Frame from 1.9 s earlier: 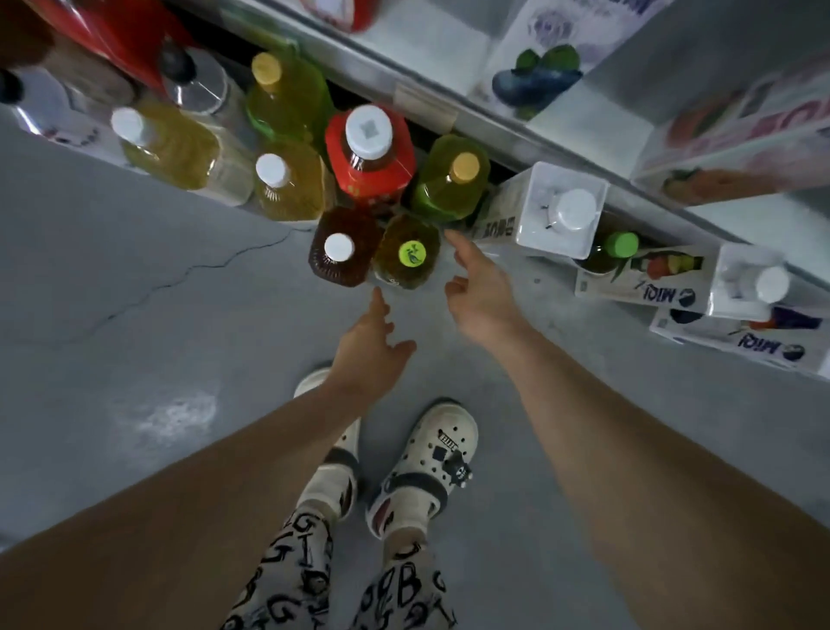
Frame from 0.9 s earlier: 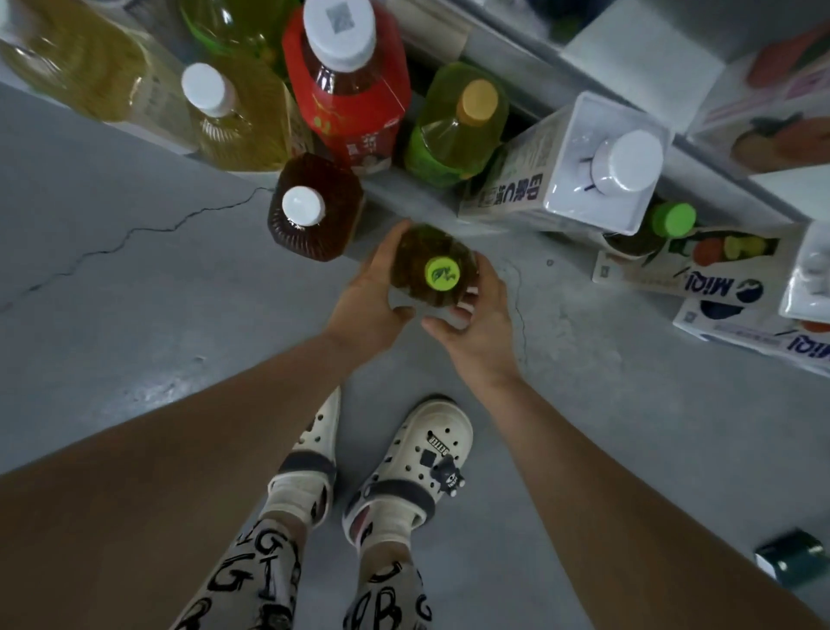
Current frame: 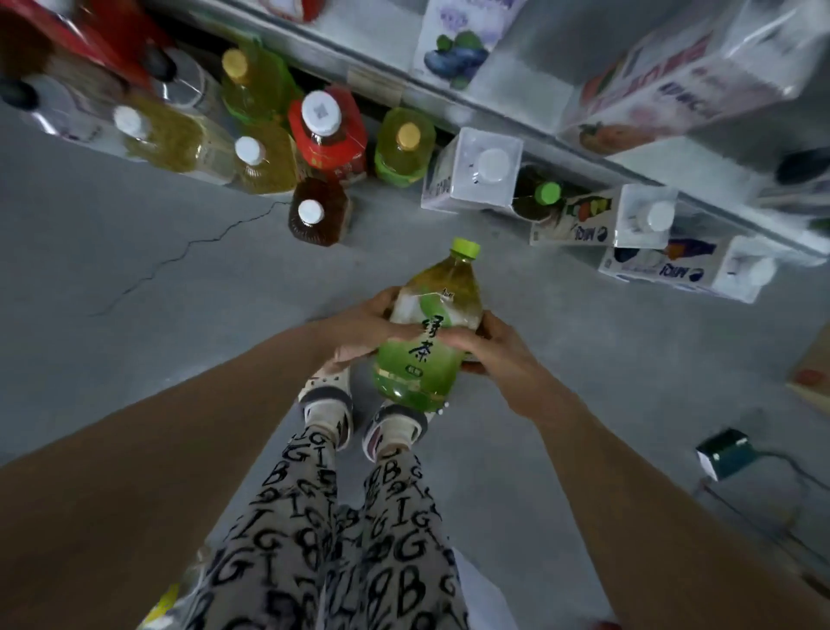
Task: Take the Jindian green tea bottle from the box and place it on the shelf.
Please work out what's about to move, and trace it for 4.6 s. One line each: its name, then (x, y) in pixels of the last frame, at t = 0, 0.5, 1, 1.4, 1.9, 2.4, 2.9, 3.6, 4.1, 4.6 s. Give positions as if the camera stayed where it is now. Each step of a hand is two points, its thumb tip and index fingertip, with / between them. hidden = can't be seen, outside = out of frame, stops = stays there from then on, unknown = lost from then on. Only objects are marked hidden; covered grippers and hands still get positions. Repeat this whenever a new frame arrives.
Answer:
green tea bottle with green label and lime cap: (428, 331) (620, 486) hidden hidden hidden hidden hidden hidden hidden hidden
left hand: (420, 338)/(420, 299) (563, 525)/(582, 344) unknown
right hand: (433, 337)/(444, 320) (668, 477)/(664, 357) unknown

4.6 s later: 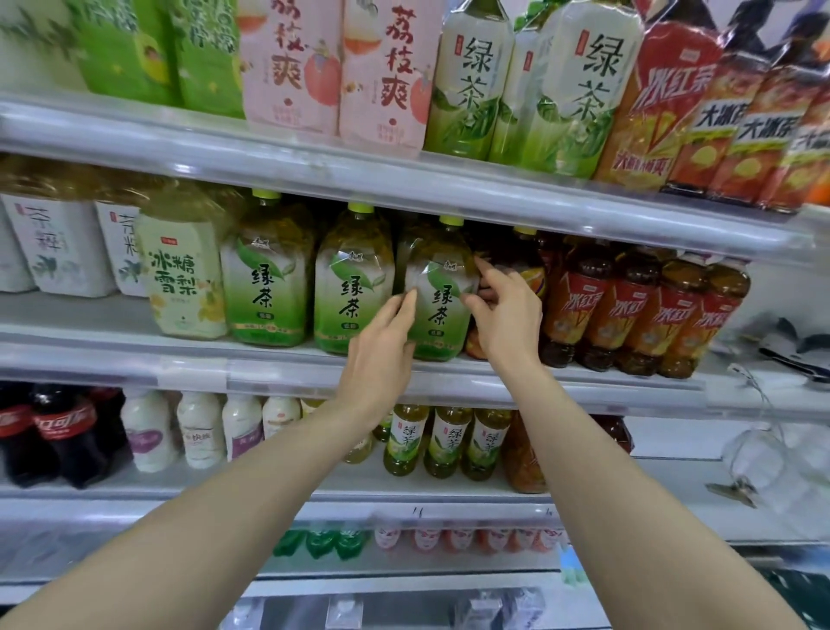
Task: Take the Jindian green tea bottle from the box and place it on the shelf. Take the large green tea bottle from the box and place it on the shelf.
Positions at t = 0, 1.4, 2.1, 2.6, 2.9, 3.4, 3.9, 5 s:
left hand: (408, 343)/(410, 283) outside/(240, 616) outside outside outside outside outside outside
right hand: (463, 294)/(475, 257) outside/(276, 618) outside outside outside outside outside outside

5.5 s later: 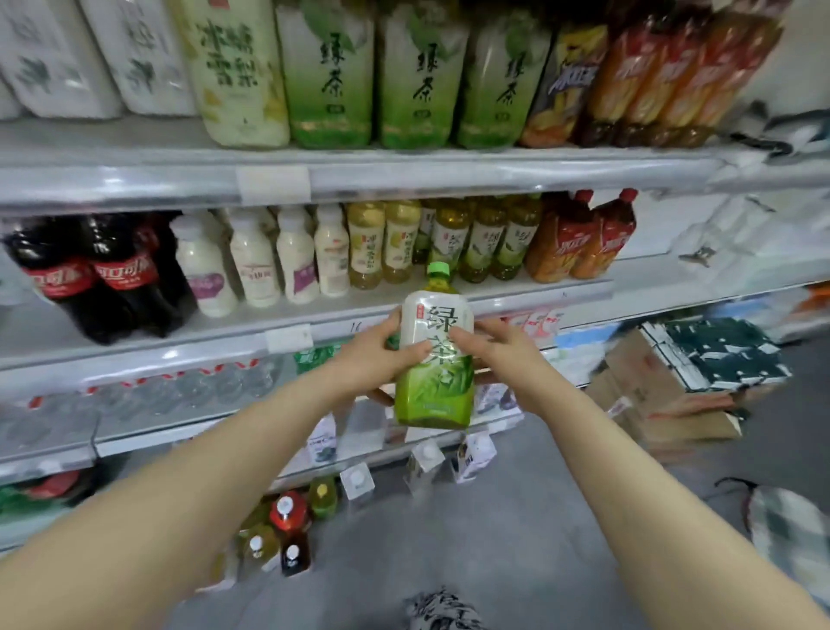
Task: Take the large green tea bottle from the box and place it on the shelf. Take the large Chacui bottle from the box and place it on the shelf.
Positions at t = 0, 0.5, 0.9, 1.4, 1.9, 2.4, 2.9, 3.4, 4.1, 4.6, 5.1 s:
large green tea bottle with white-green label and green cap: (436, 353) (536, 171) outside outside outside outside outside outside outside hidden hidden
left hand: (433, 345)/(420, 310) (541, 153)/(524, 101) outside outside outside outside outside outside outside (245, 250)/(249, 212) (249, 455)/(252, 429)
right hand: (447, 330)/(452, 324) (564, 144)/(553, 145) outside outside outside outside outside outside outside (334, 267)/(331, 245) (303, 458)/(296, 437)

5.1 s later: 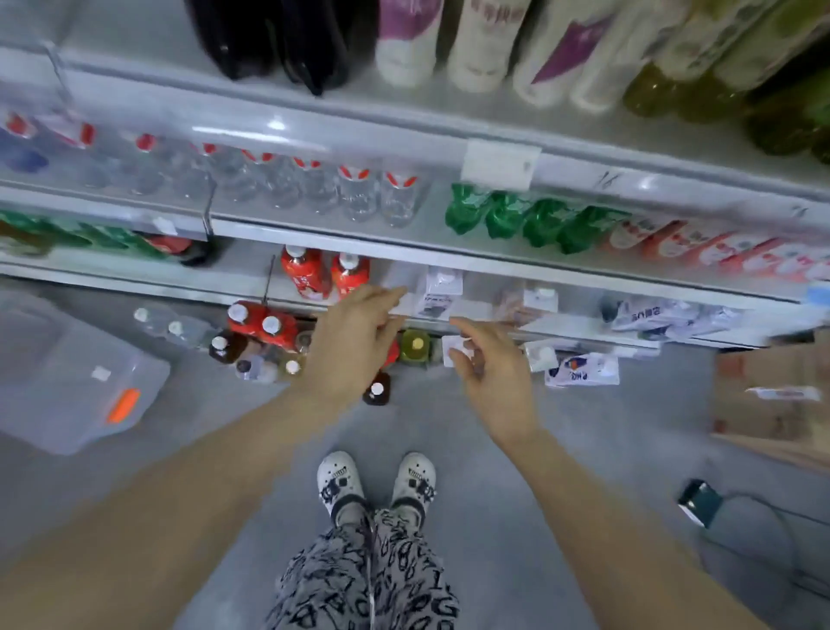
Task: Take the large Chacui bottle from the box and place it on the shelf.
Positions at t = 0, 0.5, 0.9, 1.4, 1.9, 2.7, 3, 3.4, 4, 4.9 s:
Chacui bottle of dark amber tea with bird label: (376, 388) (376, 388) (376, 388) (375, 397) (381, 400) (378, 444) (375, 441) (379, 435) (414, 328) hidden
left hand: (394, 324)/(403, 291) (346, 425)/(346, 404) (368, 423)/(353, 400) (376, 426)/(360, 394) (378, 418)/(367, 392) (373, 429)/(379, 432) (370, 431)/(370, 417) (370, 405)/(369, 399) (399, 252)/(357, 240) unknown
right hand: (455, 350)/(452, 320) (406, 412)/(399, 386) (395, 399)/(385, 375) (389, 413)/(384, 379) (391, 415)/(388, 384) (389, 441)/(388, 439) (384, 429)/(391, 425) (394, 408)/(401, 397) (445, 260)/(446, 248) unknown

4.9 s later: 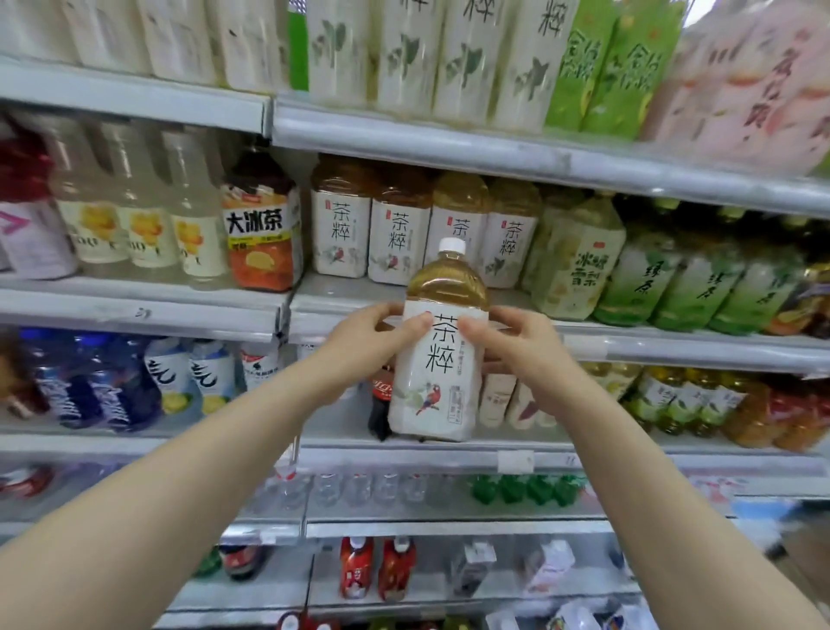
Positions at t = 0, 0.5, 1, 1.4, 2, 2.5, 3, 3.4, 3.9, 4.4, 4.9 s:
Chacui bottle of dark amber tea with bird label: (440, 346) (374, 271) (351, 234) (346, 236) (341, 235) (339, 231) (330, 244) stops
left hand: (436, 314)/(419, 312) (359, 230)/(339, 236) (340, 223)/(328, 204) (317, 252)/(306, 200) (306, 276)/(304, 243) (309, 298)/(308, 264) (356, 381)/(366, 360) (382, 503)/(389, 480) outside outside outside
right hand: (462, 320)/(461, 316) (385, 245)/(393, 245) (348, 193)/(369, 187) (350, 231)/(362, 209) (339, 265)/(359, 241) (339, 270)/(359, 249) (397, 365)/(393, 350) (415, 505)/(412, 493) outside outside outside

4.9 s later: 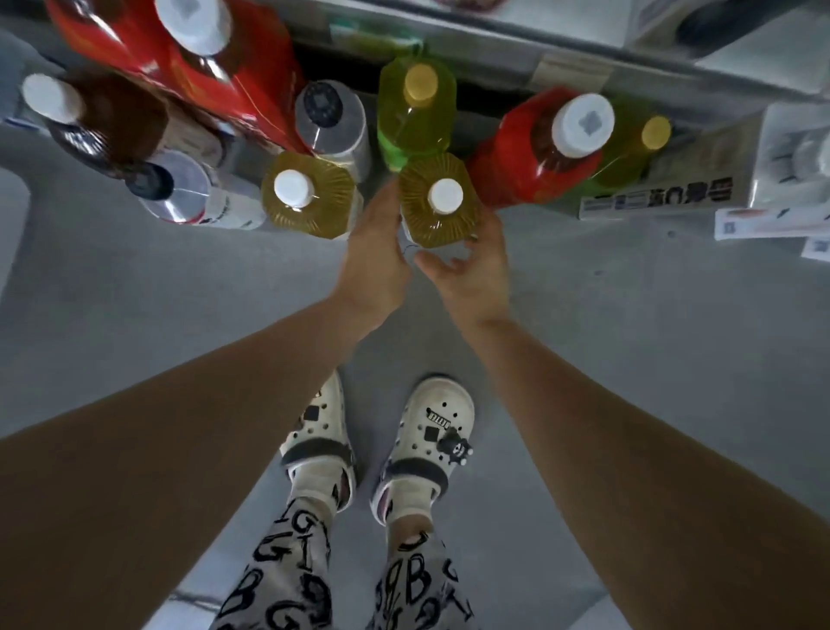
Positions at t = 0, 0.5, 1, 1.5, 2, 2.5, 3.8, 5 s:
Chacui bottle of yellow tea with leaf label: (437, 201) (442, 200) (452, 304) hidden hidden hidden hidden hidden
left hand: (424, 220)/(422, 165) (419, 234)/(407, 174) (412, 276)/(422, 268) (408, 442)/(433, 388) unknown
right hand: (411, 256)/(468, 208) (411, 245)/(471, 195) (443, 325)/(453, 309) (519, 454)/(492, 425) unknown

